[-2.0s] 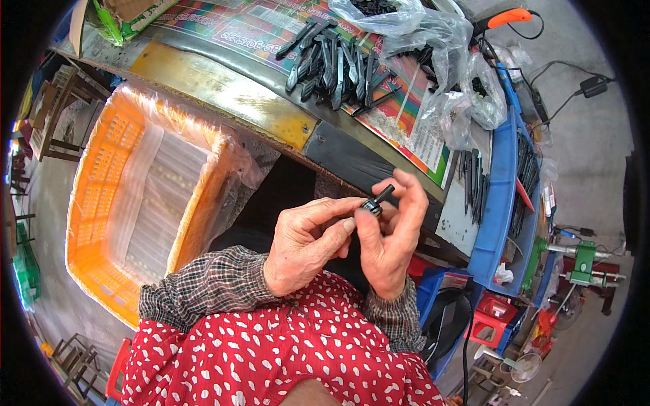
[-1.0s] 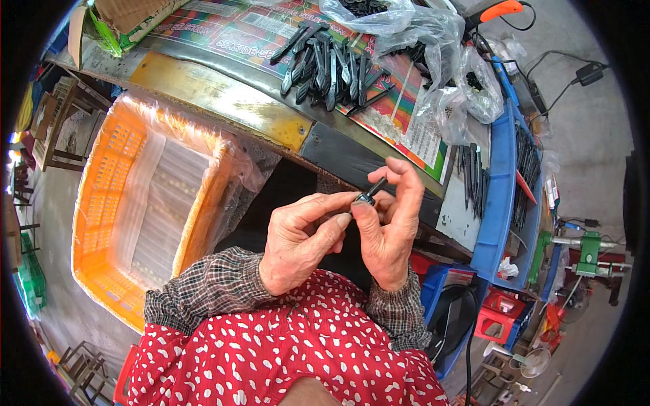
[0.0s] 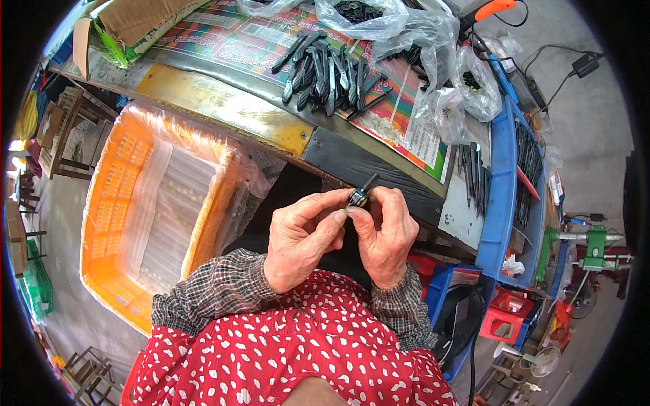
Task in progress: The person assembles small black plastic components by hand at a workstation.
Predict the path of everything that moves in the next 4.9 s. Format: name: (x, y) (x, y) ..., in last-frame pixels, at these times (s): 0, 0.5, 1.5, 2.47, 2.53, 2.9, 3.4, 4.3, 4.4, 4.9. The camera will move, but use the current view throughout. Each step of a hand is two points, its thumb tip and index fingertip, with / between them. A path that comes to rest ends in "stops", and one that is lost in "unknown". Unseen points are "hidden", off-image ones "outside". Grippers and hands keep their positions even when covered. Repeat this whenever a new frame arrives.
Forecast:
black plastic drawing compass with yellow hub: (359, 198) (358, 198) (355, 199) (353, 202) (351, 198) (348, 194) (292, 177) (197, 202) (189, 198) (220, 191)
left hand: (342, 217)/(351, 195) (340, 220)/(349, 200) (339, 219)/(347, 198) (336, 221)/(345, 201) (335, 218)/(344, 199) (333, 212)/(341, 193) (280, 196)/(288, 170) (194, 216)/(189, 201) (192, 211)/(187, 200) (220, 198)/(216, 193)
right hand: (350, 204)/(371, 196) (351, 200)/(367, 202) (347, 202)/(363, 204) (346, 204)/(361, 205) (345, 200)/(358, 204) (345, 198)/(356, 194) (294, 221)/(299, 200) (251, 222)/(251, 211) (255, 224)/(255, 210) (273, 223)/(274, 210)

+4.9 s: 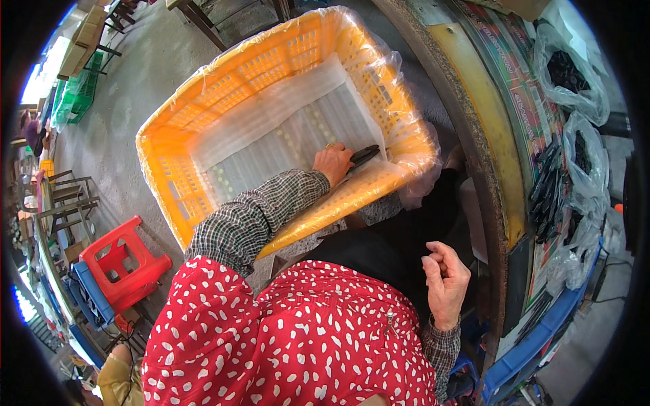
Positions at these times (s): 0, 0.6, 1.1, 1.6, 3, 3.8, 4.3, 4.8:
left hand: (350, 165)/(349, 156) (350, 162)/(351, 152) (445, 148)/(457, 138) (539, 136)/(542, 126) (545, 121)/(547, 116) (569, 130)/(567, 116) (569, 128)/(569, 117) (577, 140)/(580, 130)
right hand: (426, 258)/(431, 246) (429, 262)/(437, 249) (457, 284)/(469, 272) (487, 314)/(500, 306) (532, 309)/(532, 312) (533, 303)/(542, 303) stops

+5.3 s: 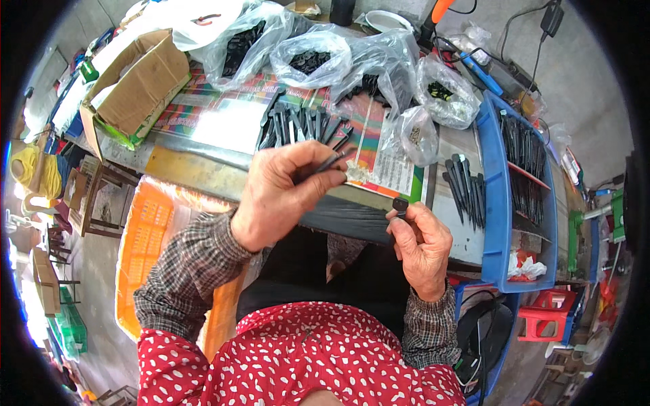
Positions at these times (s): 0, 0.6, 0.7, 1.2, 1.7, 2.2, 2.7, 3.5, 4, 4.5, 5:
black plastic compass leg with rounded end: (325, 165) (326, 221) (326, 223) (325, 226) (319, 227) (319, 228) (318, 226) (318, 227) (320, 226) (312, 227) (329, 229)
black pointed plastic compass leg: (399, 212) (354, 249) (352, 250) (350, 255) (346, 255) (344, 255) (342, 258) (342, 257) (343, 258) (332, 258) (348, 264)
left hand: (337, 178)/(339, 170) (340, 235)/(338, 227) (339, 236)/(337, 228) (338, 241)/(338, 232) (332, 241)/(333, 234) (332, 241)/(332, 233) (333, 238)/(333, 231) (333, 239)/(332, 233) (336, 238)/(336, 232) (328, 239)/(327, 234) (342, 242)/(342, 231)
right hand: (393, 221)/(396, 215) (350, 257)/(351, 247) (348, 258)/(350, 249) (346, 262)/(345, 253) (342, 263)/(342, 255) (340, 260)/(340, 256) (336, 261)/(338, 257) (338, 260)/(338, 257) (339, 260)/(339, 256) (328, 265)/(330, 260) (344, 267)/(342, 262)

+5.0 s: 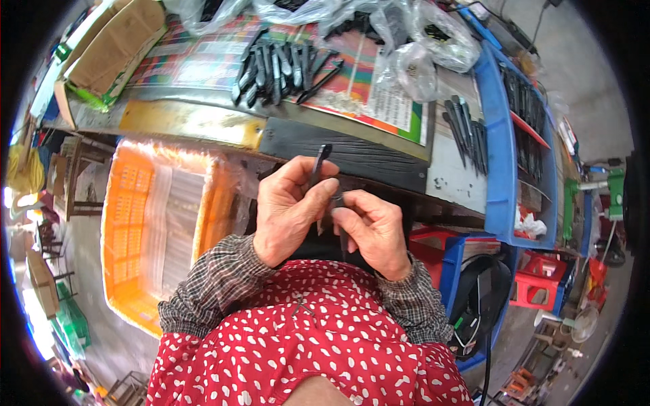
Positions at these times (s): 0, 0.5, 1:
black plastic compass leg with rounded end: (316, 170) (295, 173) (311, 198)
black pointed plastic compass leg: (340, 210) (343, 225) (338, 217)
small black plastic hinge piece: hidden (343, 196) (338, 182)
left hand: (332, 183)/(332, 172) (303, 182)/(308, 172) (311, 208)/(316, 199)
right hand: (336, 213)/(332, 208) (337, 211)/(333, 200) (333, 214)/(333, 183)

